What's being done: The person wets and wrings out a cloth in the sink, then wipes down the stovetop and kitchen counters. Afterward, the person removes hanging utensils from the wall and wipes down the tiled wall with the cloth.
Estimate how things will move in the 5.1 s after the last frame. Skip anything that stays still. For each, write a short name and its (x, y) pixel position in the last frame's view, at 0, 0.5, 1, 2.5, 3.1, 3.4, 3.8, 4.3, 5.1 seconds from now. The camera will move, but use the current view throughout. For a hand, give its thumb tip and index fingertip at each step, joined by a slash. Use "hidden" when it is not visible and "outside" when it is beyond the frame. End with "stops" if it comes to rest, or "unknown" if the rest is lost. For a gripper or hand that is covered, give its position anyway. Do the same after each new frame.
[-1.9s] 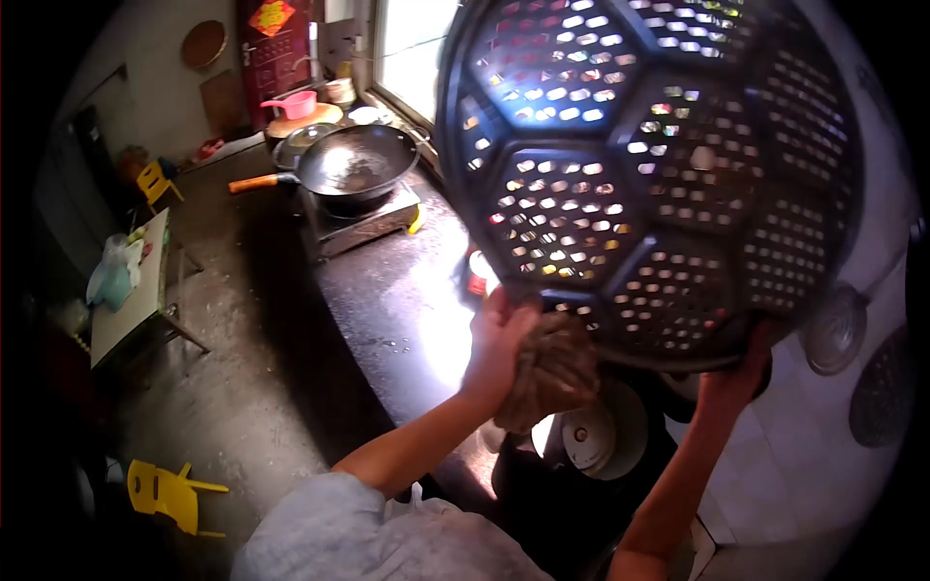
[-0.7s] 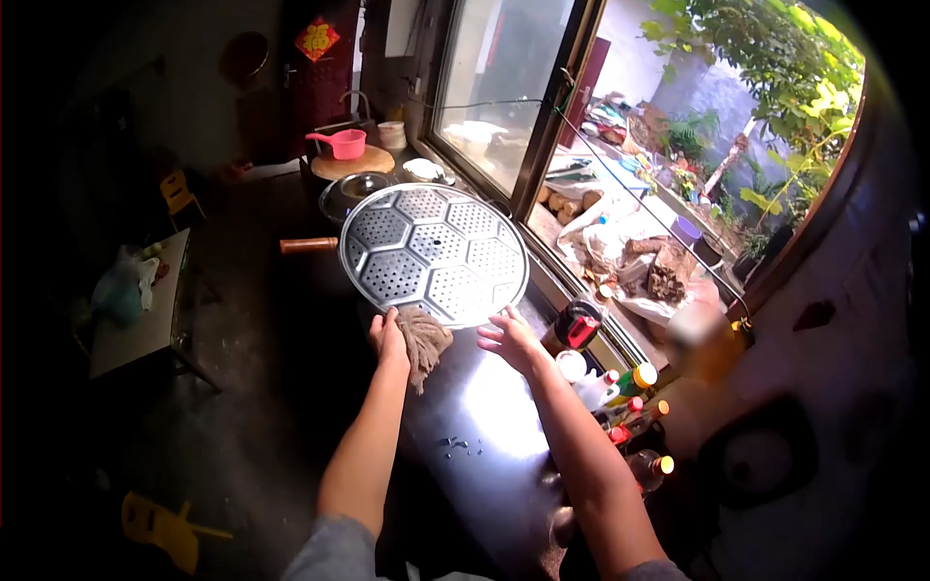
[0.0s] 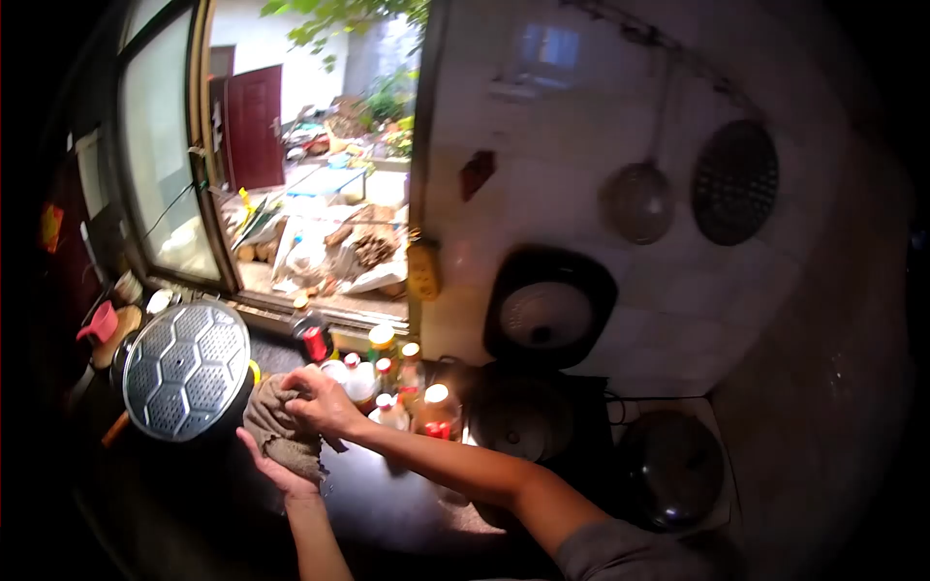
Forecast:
brown cleaning cloth: (283, 426) (523, 187) (590, 168) (598, 66) (560, 68) (566, 116) (489, 104) (515, 101) (470, 88)
left hand: (240, 430)/(268, 395) (531, 166)/(516, 144) (597, 195)/(608, 170) (625, 102)/(621, 68) (595, 100)/(588, 64) (579, 162)/(589, 125) (520, 134)/(522, 102) (529, 129)/(534, 103) (486, 95)/(485, 71)
right hand: (293, 405)/(289, 387) (610, 264)/(607, 253) (616, 206)/(615, 186) (611, 74)/(627, 57) (565, 77)/(573, 51) (563, 135)/(575, 110) (499, 120)/(509, 91) (539, 116)/(544, 94) (505, 72)/(491, 59)

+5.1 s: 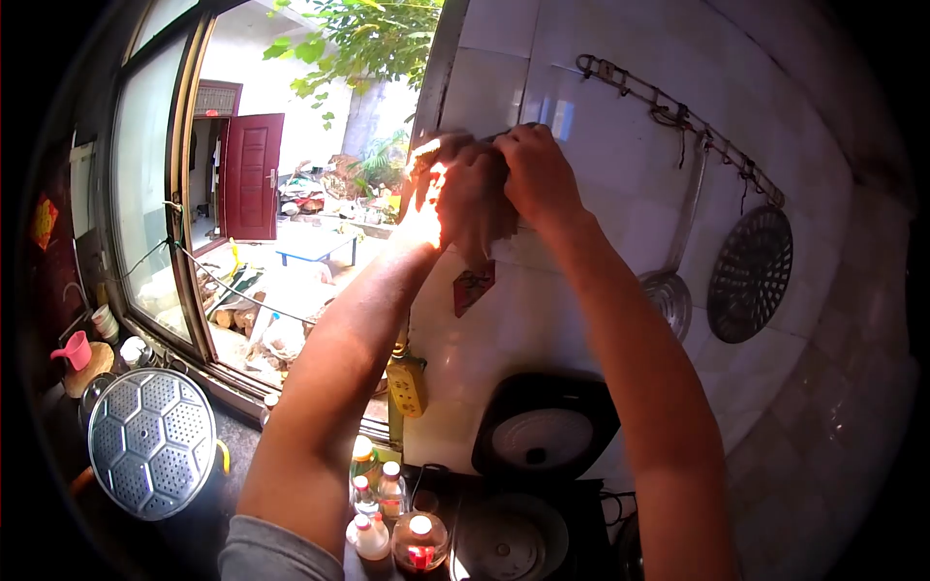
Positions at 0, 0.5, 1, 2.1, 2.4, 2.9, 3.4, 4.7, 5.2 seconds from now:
brown cleaning cloth: (472, 182) (436, 244) (479, 272) (453, 283) (465, 293) (468, 373) (444, 422) (597, 329) (647, 372)
left hand: (491, 191)/(492, 160) (440, 289)/(438, 244) (483, 284)/(477, 253) (448, 305)/(454, 258) (461, 295)/(437, 258) (472, 392)/(461, 365) (449, 448)/(431, 423) (585, 381)/(589, 368) (638, 335)/(621, 319)
right hand: (517, 163)/(501, 145) (451, 281)/(444, 244) (492, 309)/(495, 266) (463, 335)/(459, 290) (472, 338)/(479, 295) (477, 395)/(468, 370) (450, 430)/(452, 426) (587, 339)/(601, 328) (639, 371)/(662, 346)

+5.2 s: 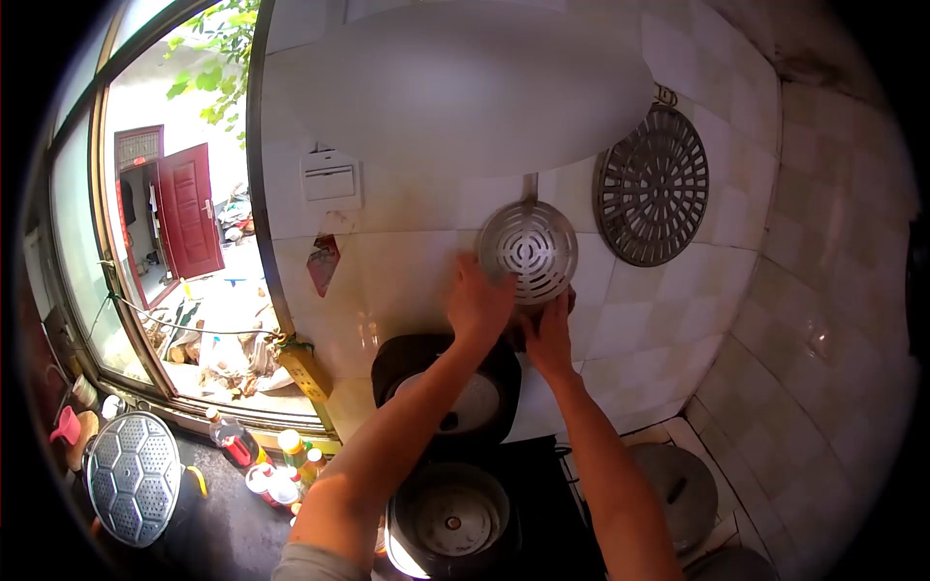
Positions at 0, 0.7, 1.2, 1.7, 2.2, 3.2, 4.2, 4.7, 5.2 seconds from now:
brown cleaning cloth: (535, 315) (473, 147) (542, 194) (562, 320) (536, 351) (519, 375) (528, 344) (472, 388) (371, 390)
long-handled metal skimmer: (527, 253) (424, 234) (489, 256) (514, 253) (524, 252) stops
black rice cooker lid: (448, 392) (448, 392) (448, 392) (448, 392) (448, 392) (451, 532) (445, 526) stops
left hand: (498, 276)/(476, 263) (369, 229)/(370, 229) (444, 273)/(439, 265) (490, 286)/(486, 282) (531, 353)/(533, 342) (497, 566)/(492, 547) (532, 387)/(530, 358) (442, 402)/(444, 391) (358, 401)/(354, 394)
right hand: (524, 316)/(548, 283) (455, 179)/(462, 137) (515, 220)/(539, 182) (552, 330)/(572, 302) (517, 373)/(520, 354) (520, 384)/(510, 369) (515, 340)/(552, 327) (464, 378)/(465, 386) (376, 379)/(369, 392)

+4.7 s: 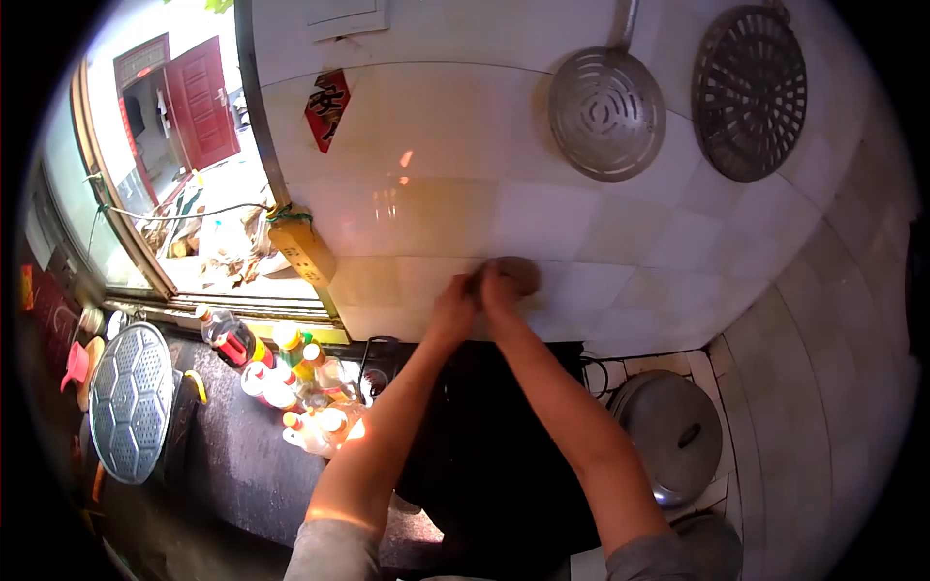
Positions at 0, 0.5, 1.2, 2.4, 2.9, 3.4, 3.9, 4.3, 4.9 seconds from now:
brown cleaning cloth: (504, 277) (382, 272) (677, 211) (658, 286) (544, 312) (593, 320) (489, 297) (555, 298) (680, 261)
left hand: (468, 291)/(471, 277) (365, 287)/(361, 278) (634, 230)/(653, 204) (610, 302)/(624, 282) (538, 348)/(532, 338) (584, 336)/(586, 316) (480, 300)/(471, 293) (542, 291)/(534, 281) (680, 278)/(685, 257)
right hand: (497, 263)/(495, 273) (390, 259)/(381, 274) (660, 220)/(694, 213) (639, 282)/(667, 286) (529, 314)/(517, 317) (599, 312)/(592, 310) (490, 303)/(486, 305) (558, 297)/(559, 295) (687, 273)/(669, 270)

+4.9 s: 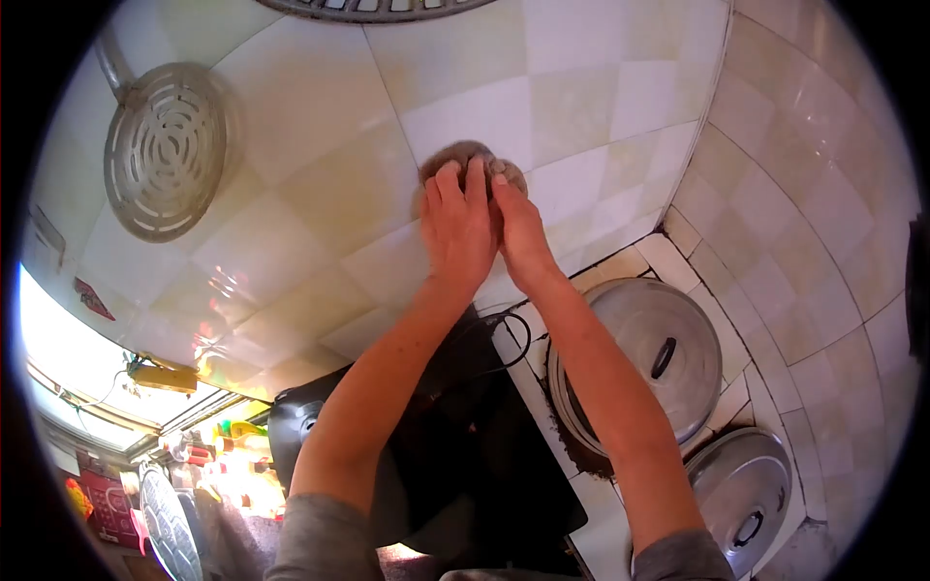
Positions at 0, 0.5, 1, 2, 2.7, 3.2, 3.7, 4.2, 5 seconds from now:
brown cleaning cloth: (480, 174) (500, 267) (543, 270) (550, 206) (410, 236) (294, 255) (452, 84) (556, 44) (453, 23)
round slotted metal steaming rack: (375, 6) (375, 6) (375, 6) (375, 6) (375, 6) (375, 6) (375, 6) (375, 6) outside
left hand: (491, 199)/(479, 167) (483, 292)/(494, 274) (531, 298)/(534, 283) (540, 223)/(554, 196) (373, 266)/(388, 232) (285, 295)/(261, 256) (416, 123)/(425, 64) (499, 73)/(527, 38) outside
right hand: (499, 186)/(479, 192) (505, 278)/(486, 272) (568, 263)/(546, 259) (552, 228)/(564, 208) (395, 267)/(431, 227) (306, 302)/(298, 253) (444, 128)/(474, 74) (541, 54)/(583, 26) (408, 31)/outside

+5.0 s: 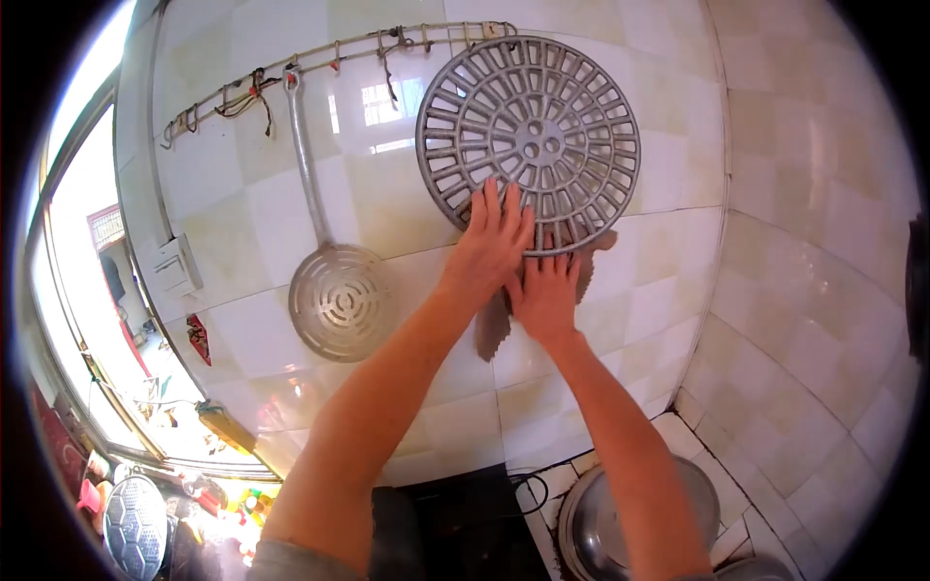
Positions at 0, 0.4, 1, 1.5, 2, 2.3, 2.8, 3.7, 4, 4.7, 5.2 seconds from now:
brown cleaning cloth: (541, 276) (521, 262) (464, 163) (601, 295) (582, 348) (587, 361) (584, 361) (602, 357) (625, 307) (559, 338) (607, 374)
round slotted metal steaming rack: (529, 145) (525, 157) (517, 161) (511, 159) (513, 171) stops
left hand: (512, 240)/(522, 210) (494, 255)/(506, 221) (472, 241)/(490, 204) (466, 247)/(488, 210) (550, 357)/(574, 330) (583, 408)/(592, 374) (561, 383)/(576, 360) (580, 371)/(596, 347) (614, 325)/(622, 298) (542, 363)/(549, 332) (594, 386)/(615, 364)
right hand: (513, 275)/(531, 240) (474, 265)/(488, 222) (471, 209)/(487, 167) (580, 275)/(615, 262) (537, 347)/(568, 327) (561, 375)/(575, 352) (579, 377)/(588, 351) (604, 367)/(612, 343) (623, 321)/(628, 295) (559, 362)/(562, 331) (614, 385)/(626, 361)

